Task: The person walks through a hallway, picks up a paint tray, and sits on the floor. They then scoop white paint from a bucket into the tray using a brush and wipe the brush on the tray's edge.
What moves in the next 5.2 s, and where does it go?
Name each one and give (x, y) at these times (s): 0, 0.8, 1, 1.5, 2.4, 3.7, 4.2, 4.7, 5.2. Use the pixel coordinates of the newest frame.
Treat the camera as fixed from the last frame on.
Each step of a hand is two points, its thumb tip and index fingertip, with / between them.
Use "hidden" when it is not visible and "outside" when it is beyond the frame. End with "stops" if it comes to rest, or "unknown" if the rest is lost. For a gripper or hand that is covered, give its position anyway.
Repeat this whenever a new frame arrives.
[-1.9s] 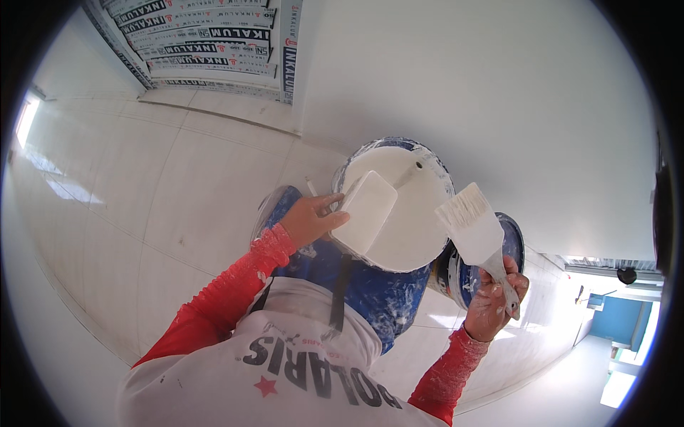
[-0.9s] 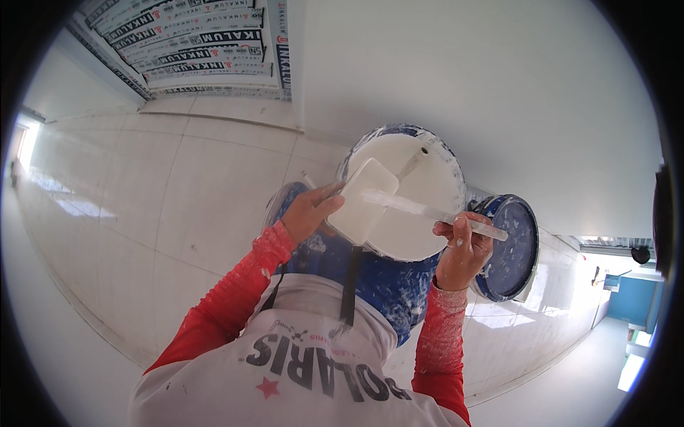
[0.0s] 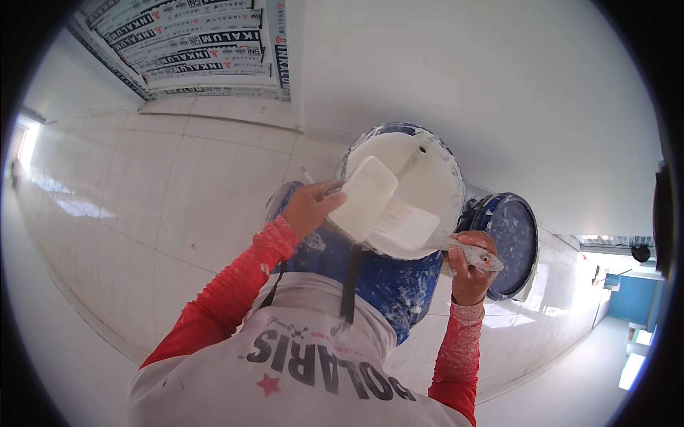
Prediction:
small white rectangular paint tray: (363, 199) (360, 200) (360, 197) (309, 175) (265, 201) (259, 203) stops
wide paint-covered brush: (427, 235) (399, 239) (424, 241) (441, 205) (447, 196) (415, 180) (400, 169) (250, 193) (245, 196)
white cigarette: (308, 176) (305, 180) (305, 174) (274, 197) (244, 221) (349, 307) (324, 320) (280, 339) (280, 339)
left hand: (342, 197)/(341, 186) (336, 198)/(338, 188) (336, 195)/(337, 186) (278, 185)/(285, 171) (261, 211)/(257, 209) (278, 292)/(372, 242) (226, 302)/(295, 291) (208, 215)/(208, 215) (246, 201)/(235, 198)
right hand: (453, 246)/(464, 240) (419, 279)/(411, 277) (439, 283)/(443, 277) (474, 241)/(478, 229) (488, 228)/(483, 214) (460, 188)/(458, 180) (451, 168)/(449, 158) (250, 198)/(257, 185) (244, 206)/(243, 196)

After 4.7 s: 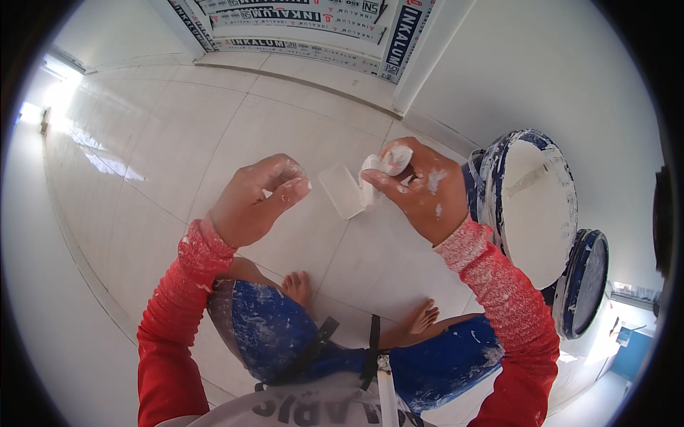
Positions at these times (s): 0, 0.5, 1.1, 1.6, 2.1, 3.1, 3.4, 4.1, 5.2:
small white rectangular paint tray: (342, 191) (347, 192) (355, 192) (366, 195) stops
wide paint-covered brush: (383, 168) (332, 176) (326, 183) (323, 188) (323, 187) (322, 180) (321, 180) (324, 194) (329, 190)
left hand: (303, 188)/(296, 188) (336, 183)/(317, 177) (316, 178)/(316, 174) (305, 186)/(311, 182) (306, 187)/(314, 183) (308, 177)/(315, 175) (308, 180)/(315, 177) (310, 192)/(318, 190) (312, 185)/(317, 180)
right hand: (383, 175)/(397, 159) (327, 190)/(330, 177) (339, 216)/(348, 195) (319, 226)/(333, 186) (318, 222)/(332, 183) (353, 232)/(356, 201) (368, 229)/(367, 205) (323, 227)/(339, 181) (363, 226)/(361, 220)

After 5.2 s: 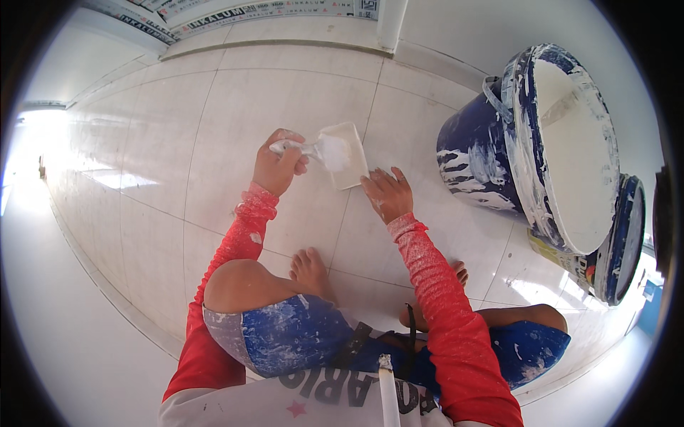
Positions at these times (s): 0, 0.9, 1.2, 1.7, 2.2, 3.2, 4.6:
left hand: (295, 149)/(302, 142) (312, 161)/(317, 150) (302, 158)/(309, 147) (305, 154)/(311, 146) (314, 160)/(320, 150) (323, 159)/(326, 153) (307, 160)/(314, 153)
right hand: (369, 185)/(366, 178) (348, 179)/(335, 140) (351, 182)/(353, 137) (371, 192)/(359, 169) (364, 191)/(365, 186) (333, 199)/(337, 156) (355, 200)/(361, 178)

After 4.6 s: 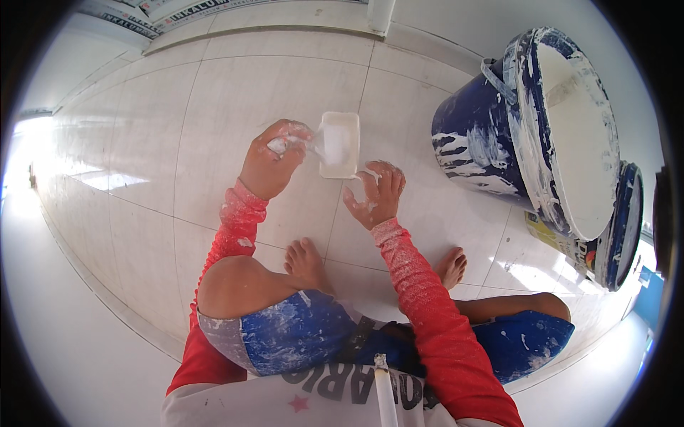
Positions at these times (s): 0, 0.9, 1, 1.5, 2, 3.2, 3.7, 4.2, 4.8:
left hand: (297, 146)/(304, 139) (288, 139)/(294, 138) (291, 142)/(297, 140) (299, 146)/(303, 137) (294, 145)/(297, 138) (305, 145)/(305, 133) (292, 138)/(296, 126) (302, 144)/(305, 131) (304, 151)/(310, 138)
right hand: (349, 187)/(354, 164) (353, 189)/(351, 164) (358, 187)/(350, 171) (332, 189)/(340, 146) (333, 183)/(345, 136) (308, 189)/(332, 133) (334, 191)/(353, 150) (354, 185)/(349, 174) (339, 170)/(335, 128)

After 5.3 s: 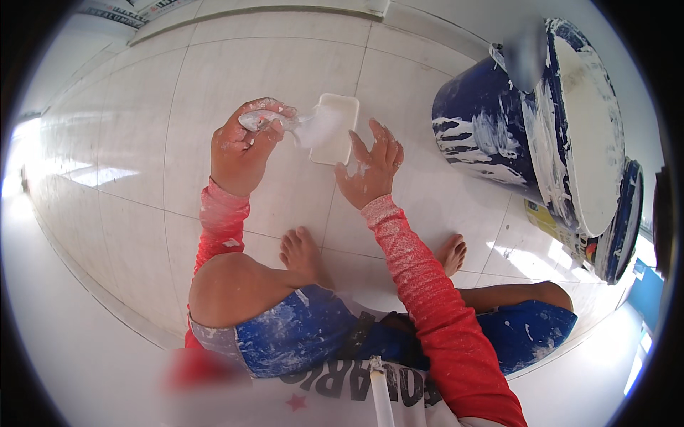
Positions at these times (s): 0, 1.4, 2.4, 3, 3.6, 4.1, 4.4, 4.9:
wide paint-covered brush: (300, 127) (298, 134) (287, 132) (291, 127) (287, 113) (293, 129) (282, 127) (265, 107)
left hand: (278, 122)/(280, 109) (261, 135)/(261, 125) (237, 136)/(240, 127) (254, 141)/(256, 128) (255, 166)/(268, 159) (260, 181)/(270, 180) (249, 171)/(259, 167) (228, 150)/(225, 137)
right hand: (342, 166)/(350, 128) (307, 177)/(312, 125) (350, 178)/(342, 156) (341, 158)/(344, 112) (350, 172)/(345, 140) (357, 149)/(341, 106) (365, 160)/(363, 118) (344, 176)/(334, 148)

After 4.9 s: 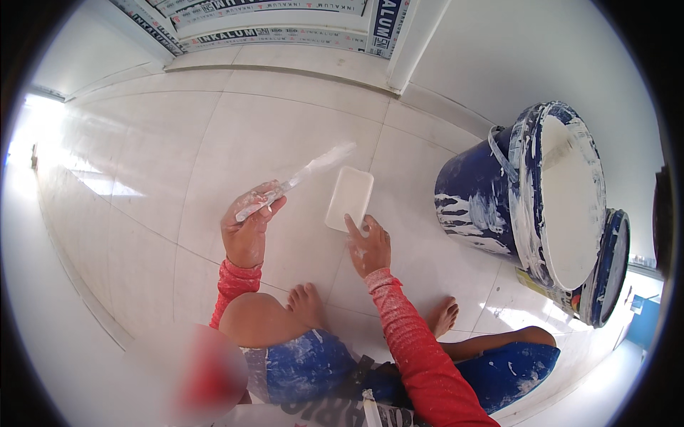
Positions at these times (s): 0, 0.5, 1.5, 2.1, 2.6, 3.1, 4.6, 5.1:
wide paint-covered brush: (299, 177) (309, 182) (325, 163) (278, 152) (277, 142) (275, 133) (326, 157) (334, 164)
left hand: (263, 209)/(262, 198) (263, 210)/(261, 197) (307, 170)/(302, 147) (232, 156)/(237, 142) (217, 140)/(229, 126) (207, 129)/(221, 115) (262, 143)/(270, 124) (288, 148)/(289, 126)
right hand: (353, 241)/(348, 216) (361, 235)/(358, 219) (360, 214)/(391, 159) (472, 315)/(501, 234) (503, 366)/(538, 331) (578, 319)/(606, 310) (550, 344)/(558, 340) (584, 325)/(601, 314)

